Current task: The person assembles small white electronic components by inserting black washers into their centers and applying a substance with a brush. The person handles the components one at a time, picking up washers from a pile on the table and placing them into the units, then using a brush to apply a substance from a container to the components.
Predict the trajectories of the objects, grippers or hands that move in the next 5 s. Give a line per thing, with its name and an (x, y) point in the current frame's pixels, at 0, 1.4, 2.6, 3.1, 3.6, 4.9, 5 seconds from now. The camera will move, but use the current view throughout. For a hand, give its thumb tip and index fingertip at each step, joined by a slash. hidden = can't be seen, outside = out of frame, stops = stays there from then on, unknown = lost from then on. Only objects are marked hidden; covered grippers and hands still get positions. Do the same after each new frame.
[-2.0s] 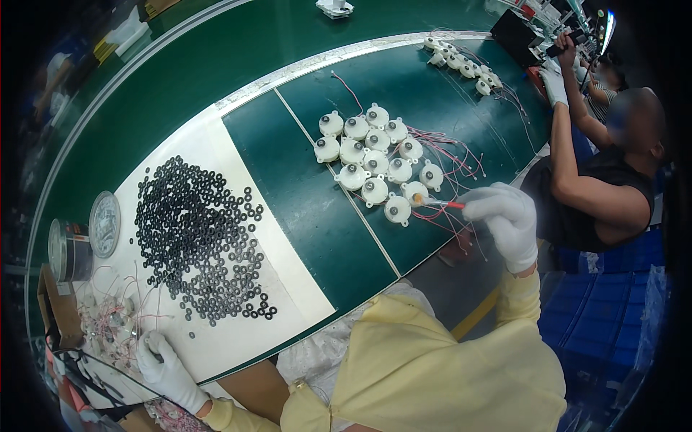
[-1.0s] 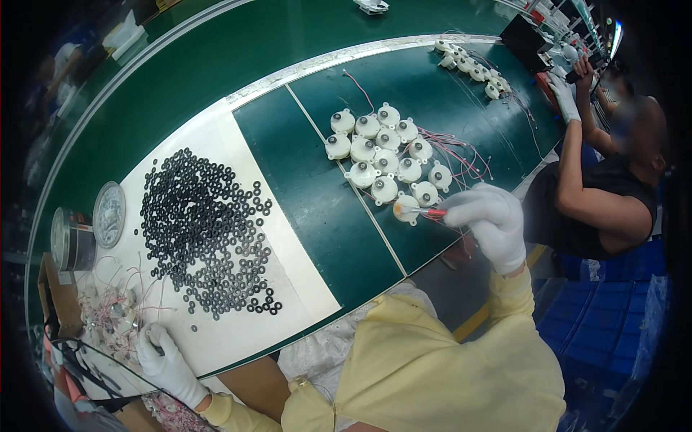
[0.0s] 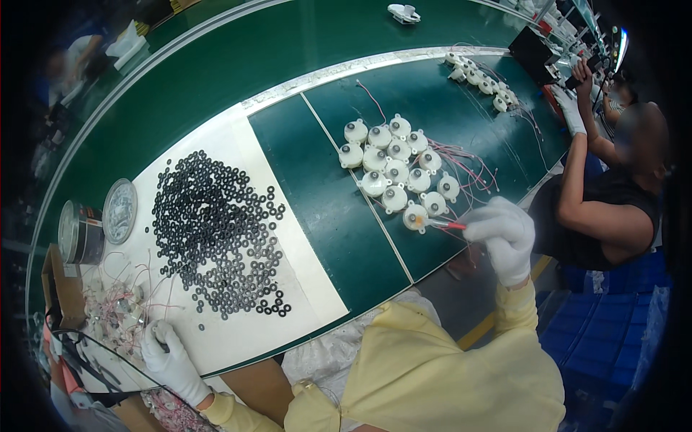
small red-handled brush: (446, 225) (126, 233) stops
cluster of white round components with washers: (397, 171) (397, 171) (433, 148) (498, 107) stops
left hand: (161, 328)/(154, 324) (168, 318)/(137, 302) (367, 175)/(359, 113) (384, 129)/(360, 83) (169, 321)/(124, 310) (101, 323)/(87, 324) (110, 328)/(98, 327)
right hand: (488, 237)/(473, 234) (343, 299)/(314, 264) (382, 247)/(373, 209) (471, 191)/(467, 163) unknown

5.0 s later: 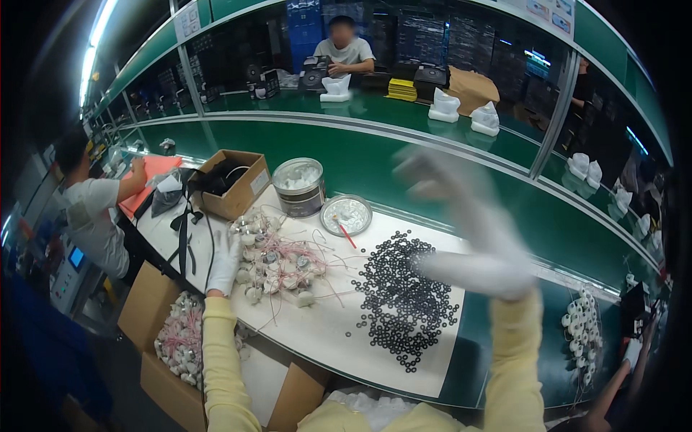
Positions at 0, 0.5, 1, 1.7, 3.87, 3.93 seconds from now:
white round component with pink wires: (305, 298) (305, 298) (305, 298) (330, 282) (398, 369) (397, 369)
left hand: (238, 244)/(226, 229) (280, 281)/(267, 256) (287, 301)/(281, 277) (322, 296)/(320, 285) (385, 354)/(393, 347) (395, 354)/(402, 345)
right hand: (419, 273)/(416, 151) (312, 277)/(308, 259) (341, 264)/(341, 262) (332, 290)/(339, 272) (396, 394)/(394, 380) (395, 390)/(393, 376)

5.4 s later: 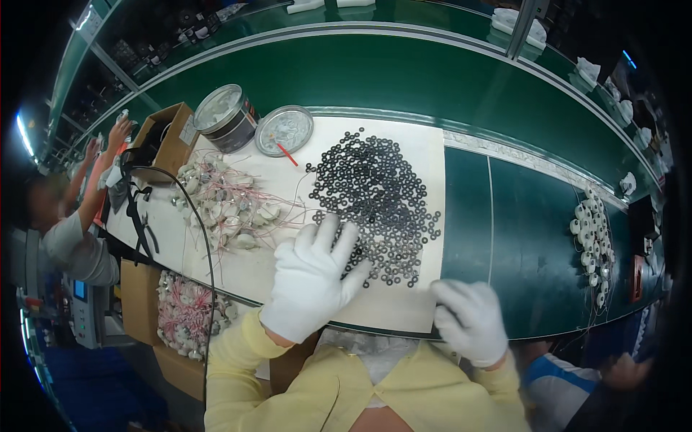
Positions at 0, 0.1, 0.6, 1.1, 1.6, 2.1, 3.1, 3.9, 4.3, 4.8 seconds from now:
pile of black washers: (374, 205) (372, 206) (365, 210) (367, 215) (366, 211) (363, 214) (368, 212) (372, 212) (368, 200) (366, 201)
left hand: (364, 257)/(351, 216) (383, 251)/(375, 207) (386, 200)/(383, 161) (345, 191)/(329, 147) (273, 218)/(249, 184) (385, 220)/(372, 180) (376, 195)/(369, 159) (308, 203)/(306, 181) (292, 212)/(284, 205) (257, 193)/(257, 186)
right hand: (424, 318)/(425, 292) (437, 303)/(440, 261) (364, 207)/(370, 156) (391, 135)/(379, 119) (354, 202)/(358, 157) (377, 186)/(371, 153) (359, 215)/(353, 175) (352, 249)/(348, 201) (345, 271)/(338, 224) (312, 270)/(306, 221)

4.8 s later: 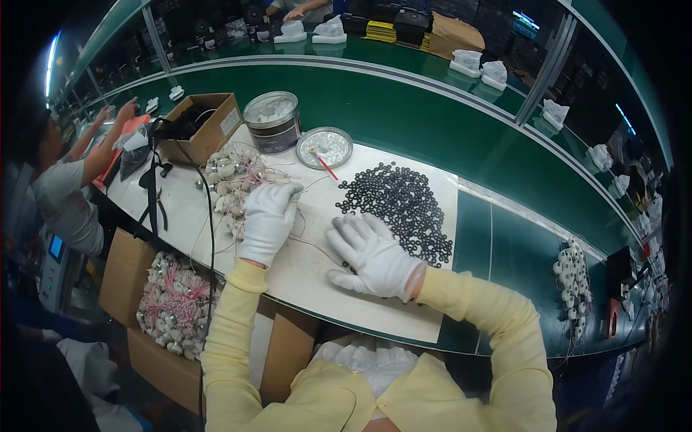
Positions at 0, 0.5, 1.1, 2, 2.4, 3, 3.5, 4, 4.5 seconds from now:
pile of black washers: (397, 221) (399, 227) (398, 226) (410, 236) (413, 238) (406, 232) stops
left hand: (295, 197)/(297, 190) (302, 213)/(304, 197) (303, 268)/(299, 259) (299, 265)/(294, 259) (298, 263)/(293, 258) (291, 261)/(288, 257) (275, 251)/(277, 236) (271, 251)/(271, 231) (278, 255)/(281, 238)
right hand: (335, 276)/(337, 231) (350, 282)/(349, 237) (356, 288)/(354, 241) (359, 229)/(359, 194) (349, 219)/(352, 187) (383, 306)/(386, 259) (415, 307)/(426, 262) (414, 324)/(427, 280) (417, 335)/(432, 294)

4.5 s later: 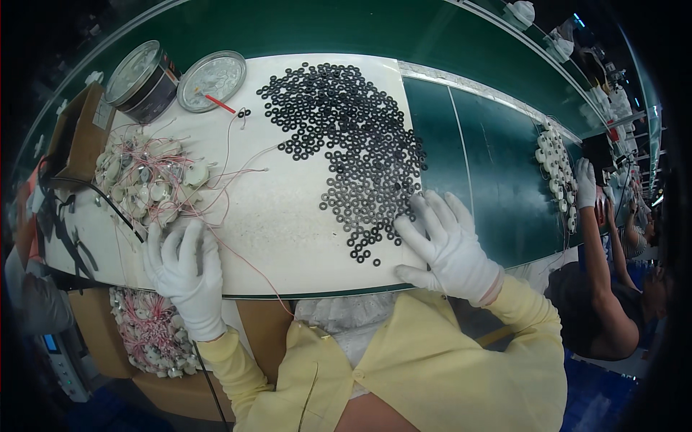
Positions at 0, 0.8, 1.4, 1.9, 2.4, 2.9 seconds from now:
white round component with pink wires: (186, 228) (211, 250) (193, 269) (169, 290) (171, 283) (171, 283)
left hand: (203, 240)/(194, 221) (223, 242)/(209, 220) (210, 267)/(195, 246) (173, 303)/(154, 279) (179, 290)/(165, 268) (181, 290)/(165, 266)
right hand: (400, 271)/(404, 218) (394, 233)/(405, 174) (400, 228)/(414, 169) (379, 228)/(381, 171) (379, 232)/(374, 184) (382, 237)/(378, 188)

